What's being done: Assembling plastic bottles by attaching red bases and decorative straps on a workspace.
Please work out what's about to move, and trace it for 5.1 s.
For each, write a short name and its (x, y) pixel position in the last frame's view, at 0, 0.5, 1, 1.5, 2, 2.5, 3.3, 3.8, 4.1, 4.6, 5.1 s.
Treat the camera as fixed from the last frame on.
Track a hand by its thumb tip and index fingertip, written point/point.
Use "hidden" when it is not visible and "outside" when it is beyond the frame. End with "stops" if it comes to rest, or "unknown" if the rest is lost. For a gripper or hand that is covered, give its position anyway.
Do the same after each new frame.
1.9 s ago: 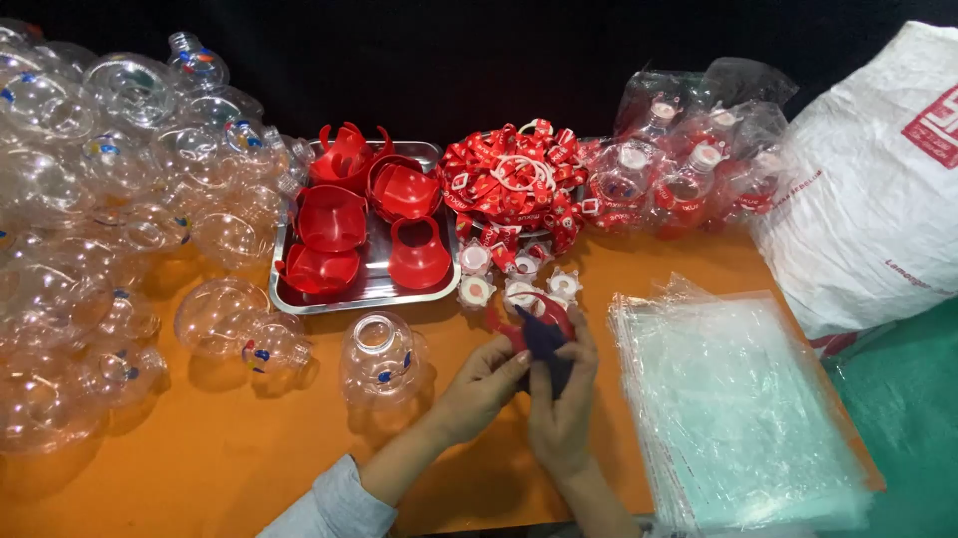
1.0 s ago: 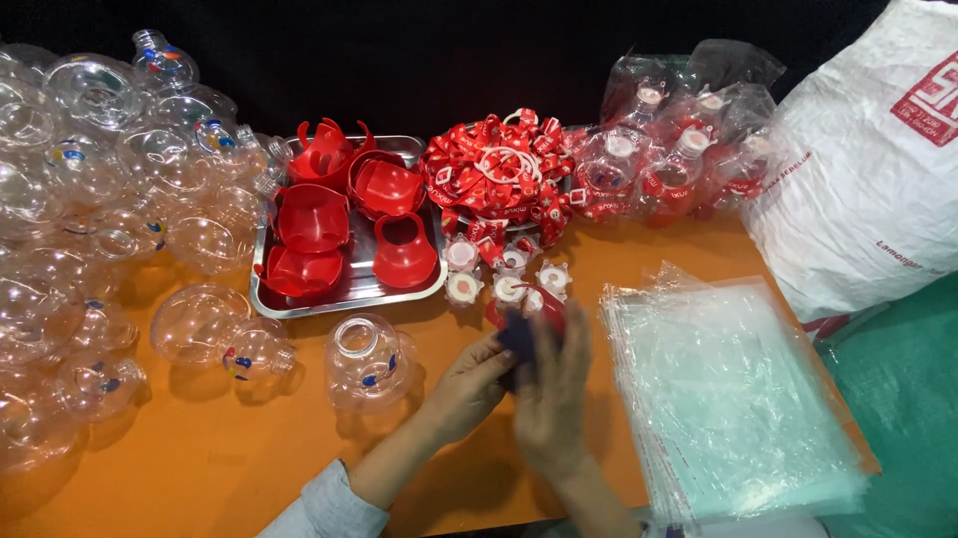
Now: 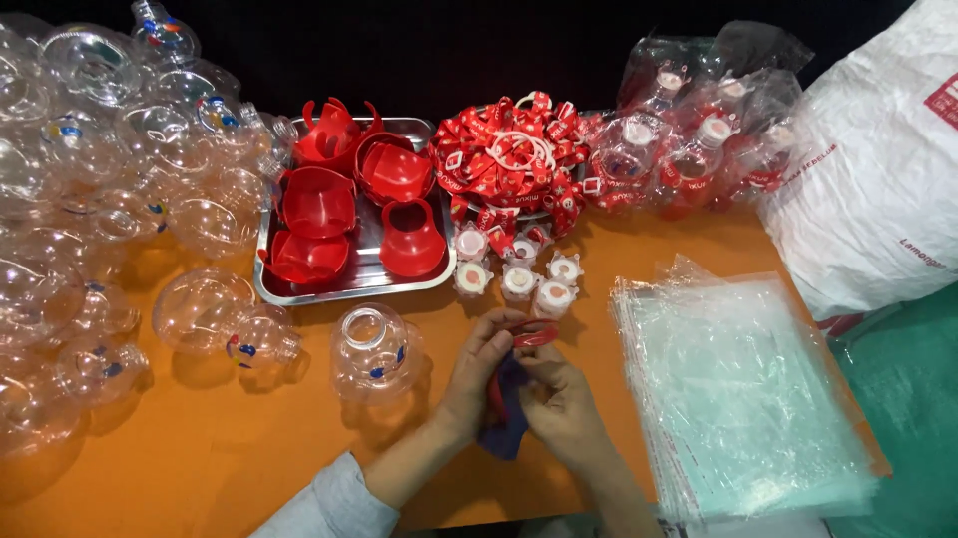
red plastic bottle base: (509, 366) (491, 368) (496, 346) (494, 345) (489, 360) (500, 348) (505, 379) (506, 405) (499, 412) (483, 411) (463, 397)
dark blue cloth: (506, 409) (511, 364) (491, 369) (492, 375) (496, 374) (536, 383) (546, 391) stops
clear plastic bottle: (374, 353) (374, 353) (374, 353) (374, 353) (374, 353) (374, 353) (374, 353) (374, 353) (375, 343) (399, 342) (403, 351)
left hand: (509, 337)/(521, 321) (492, 312)/(531, 339) (474, 304)/(528, 315) (473, 310)/(520, 315) (473, 312)/(513, 324) (494, 320)/(509, 308) (491, 405)/(462, 351) (403, 397)/(312, 344) (409, 358)/(326, 308) (432, 371)/(361, 298) (436, 398)/(382, 315)
right hand: (510, 375)/(490, 370) (503, 357)/(508, 332) (490, 368)/(481, 360) (499, 372)/(487, 351) (483, 364)/(473, 333) (543, 371)/(543, 357) (535, 389)/(536, 339) (482, 416)/(506, 350) (479, 417)/(494, 359) (486, 352)/(471, 354) (458, 343)/(454, 358)

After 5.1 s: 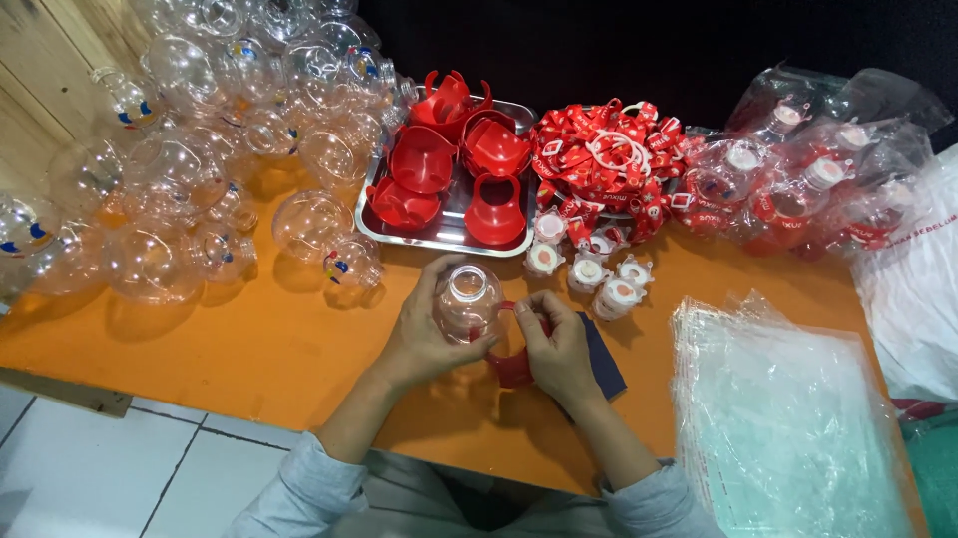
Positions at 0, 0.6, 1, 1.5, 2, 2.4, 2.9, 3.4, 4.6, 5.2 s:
red plastic bottle base: (513, 356) (507, 353) (493, 349) (496, 338) (492, 328) (497, 322) (480, 323) (483, 326) (470, 269) (469, 271)
left hand: (492, 345)/(462, 259) (492, 347)/(470, 262) (472, 322)/(459, 263) (486, 320)/(473, 269) (468, 337)/(455, 262) (489, 358)/(457, 276) (497, 353)/(453, 271) (497, 365)/(444, 280) (495, 331)/(438, 251) (486, 342)/(443, 259)
right hand: (521, 305)/(513, 319) (511, 292)/(522, 321) (503, 286)/(513, 316) (538, 286)/(518, 270) (453, 355)/(508, 263) (490, 326)/(499, 277) (497, 314)/(498, 268) (457, 358)/(486, 268) (503, 295)/(499, 271) (509, 297)/(500, 278)

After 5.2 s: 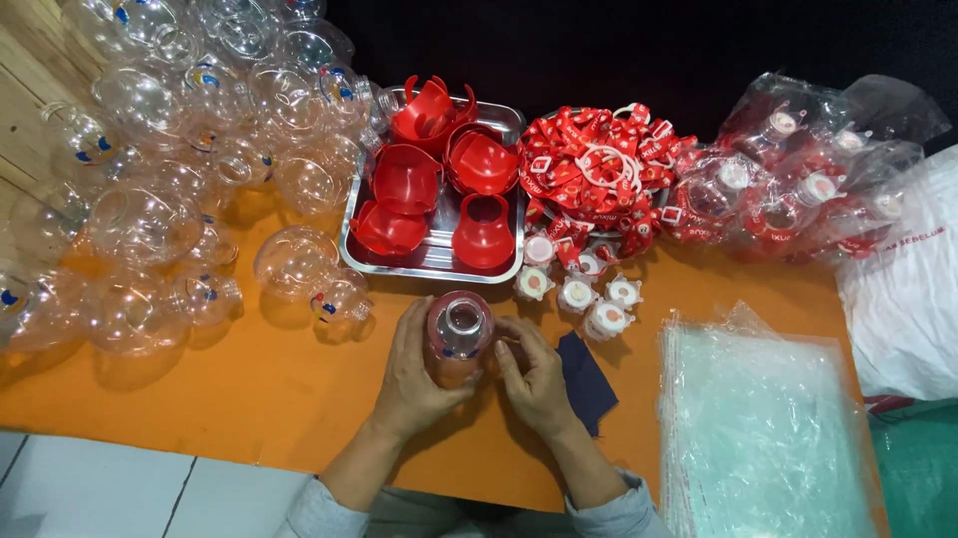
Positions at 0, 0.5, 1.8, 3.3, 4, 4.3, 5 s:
red printed strap with pink ring: hidden hidden (617, 173) (631, 98) (755, 229) (691, 351) (613, 480)
left hand: (479, 383)/(433, 301) (485, 375)/(432, 300) (467, 366)/(434, 301) (460, 366)/(426, 303) (433, 373)/(423, 326) (618, 364)/(607, 264) (572, 502)/(540, 466)
right hand: (500, 340)/(490, 319) (505, 358)/(520, 303) (620, 179)/(636, 180) (693, 45)/(680, 79) outside/(821, 70) (799, 226)/(708, 265) (713, 355)/(663, 358)

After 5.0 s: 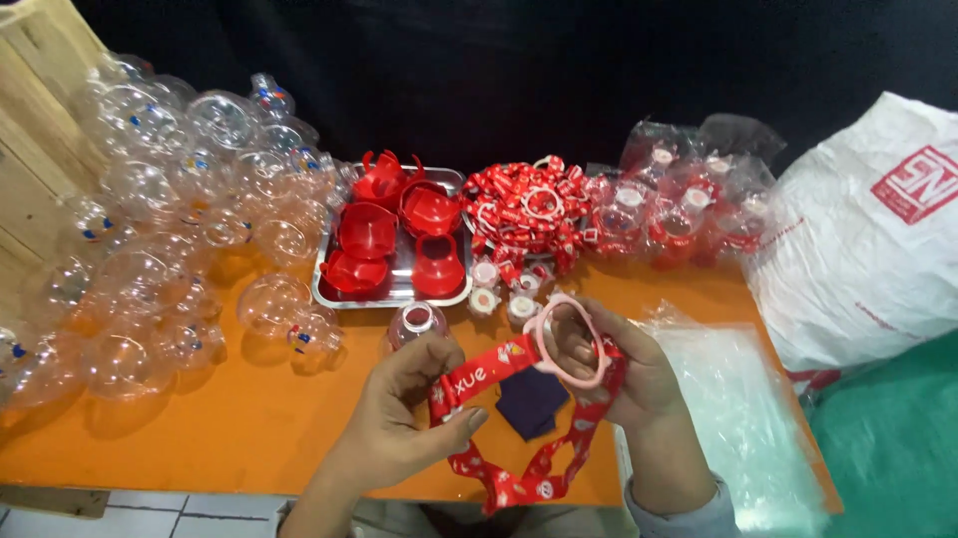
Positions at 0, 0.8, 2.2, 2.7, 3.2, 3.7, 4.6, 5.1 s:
red printed strap with pink ring: (524, 403) (477, 398) (482, 370) (474, 369) (496, 351) (495, 353) (456, 399) (456, 364)
left hand: (483, 406)/(458, 385) (490, 378)/(496, 354) (452, 350)/(470, 332) (481, 364)/(475, 348) (500, 331)/(493, 328) (490, 319)/(487, 333) (408, 377)/(423, 377) (261, 360)/(279, 368)
right hand: (594, 308)/(560, 317) (496, 397)/(500, 357) (488, 406)/(500, 348) (498, 397)/(506, 355) (525, 376)/(527, 335) (523, 384)/(525, 344) (541, 373)/(536, 387) (624, 307)/(607, 331)

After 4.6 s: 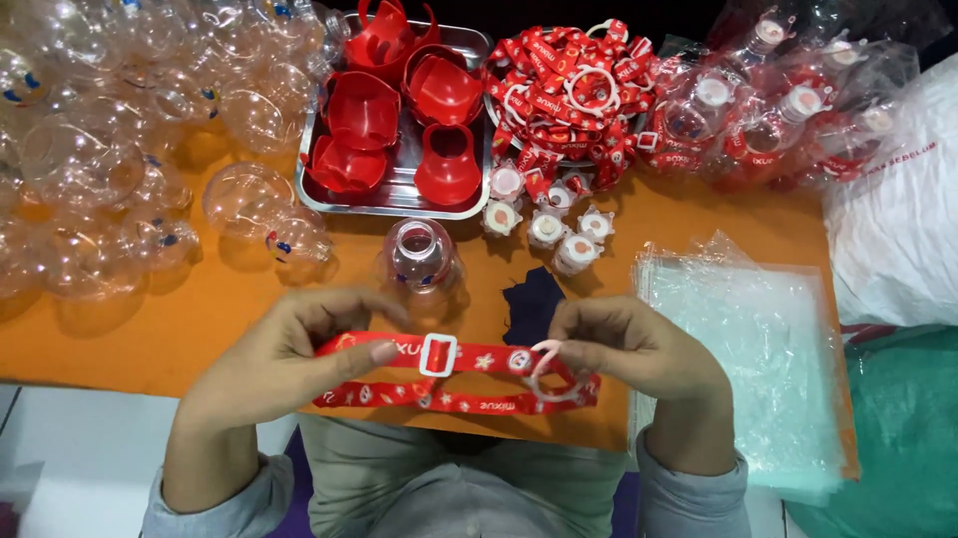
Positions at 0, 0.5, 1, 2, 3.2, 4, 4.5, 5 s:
red printed strap with pink ring: (452, 371) (454, 333) (501, 309) (489, 338) (461, 332) (451, 310) (427, 320) (394, 325)
left hand: (392, 343)/(412, 337) (202, 307)/(231, 315) (313, 339)/(332, 335) (358, 369)/(349, 310) (420, 291)/(454, 298) (384, 300)/(403, 234) (373, 298)/(402, 268) (377, 264)/(376, 283)
right hand: (563, 347)/(554, 361) (694, 278)/(661, 306) (729, 226)/(707, 239) (542, 281)/(528, 262) (524, 321)/(510, 313) (497, 297)/(495, 203) (452, 283)/(463, 308) (426, 264)/(438, 285)

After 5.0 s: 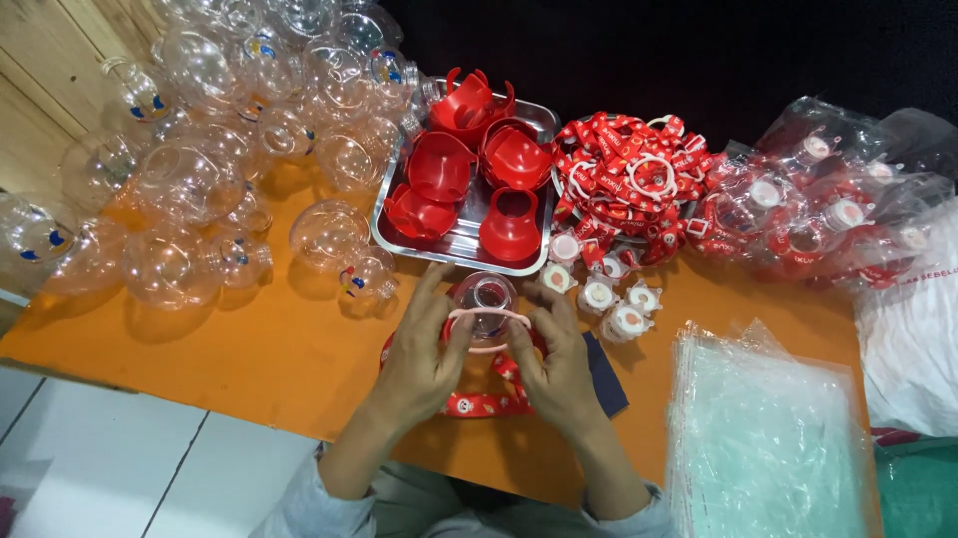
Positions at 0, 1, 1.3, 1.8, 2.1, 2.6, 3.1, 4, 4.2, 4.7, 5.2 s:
red printed strap with pink ring: (473, 374) (482, 374) (482, 376) (477, 381) (476, 384) (479, 381) (475, 387) (483, 383) (485, 384) (486, 388) (491, 389)
left hand: (470, 314)/(460, 331) (460, 283)/(454, 299) (451, 287)/(452, 307) (447, 308)/(445, 326) (449, 318)/(441, 332) (449, 306)/(452, 312) (459, 306)/(456, 316) (448, 311)/(432, 313) (459, 308)/(439, 318) (455, 311)/(445, 340) (448, 317)/(444, 343)
right hand: (511, 320)/(515, 340) (514, 308)/(504, 328) (513, 315)/(506, 332) (510, 330)/(514, 359) (512, 339)/(517, 364) (515, 321)/(510, 343) (505, 356)/(502, 359) (516, 325)/(529, 344) (519, 324)/(526, 339) (524, 331)/(524, 352) (537, 367)/(530, 337)

